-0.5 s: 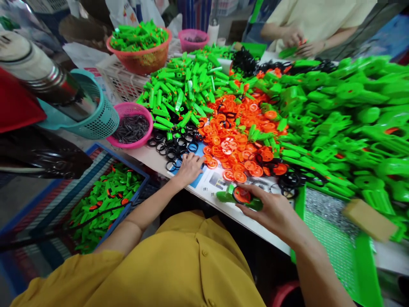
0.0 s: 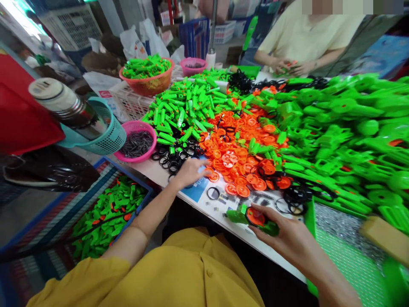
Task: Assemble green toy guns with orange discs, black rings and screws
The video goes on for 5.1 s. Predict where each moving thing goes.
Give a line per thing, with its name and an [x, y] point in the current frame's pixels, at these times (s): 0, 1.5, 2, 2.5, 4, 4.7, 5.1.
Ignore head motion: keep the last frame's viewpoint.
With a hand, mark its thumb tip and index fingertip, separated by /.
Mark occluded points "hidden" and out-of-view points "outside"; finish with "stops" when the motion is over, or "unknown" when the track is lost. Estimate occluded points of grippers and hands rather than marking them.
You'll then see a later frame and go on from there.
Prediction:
green toy gun with orange disc: [254, 219] [250, 218] [247, 216] [238, 215] [221, 203] stops
black plastic ring: [213, 194] [213, 194] [212, 193] [201, 204] stops
small green plastic tube: hidden [200, 195] [206, 195] [193, 203] [192, 206] stops
left hand: [209, 172]/[209, 166] [199, 198]/[202, 195] [213, 201]/[208, 186] [197, 207]/[194, 197] [190, 211]/[191, 204] [191, 214]/[192, 203] [193, 215]/[190, 200]
right hand: [253, 221]/[247, 204] [249, 222]/[245, 206] [245, 219]/[243, 202] [237, 219]/[235, 202] [221, 208]/[218, 193] stops

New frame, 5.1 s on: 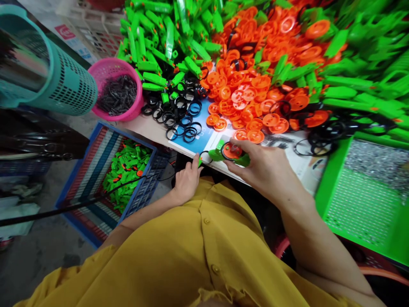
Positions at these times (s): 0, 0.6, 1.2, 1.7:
green toy gun with orange disc: [230, 153] [230, 154] [230, 154] [245, 156]
left hand: [200, 168]/[196, 154] [200, 166]/[194, 150] [200, 167]/[193, 150] [198, 164]/[191, 148]
right hand: [229, 159]/[228, 143] [230, 159]/[228, 146] [232, 158]/[230, 150] [242, 161]/[240, 146]

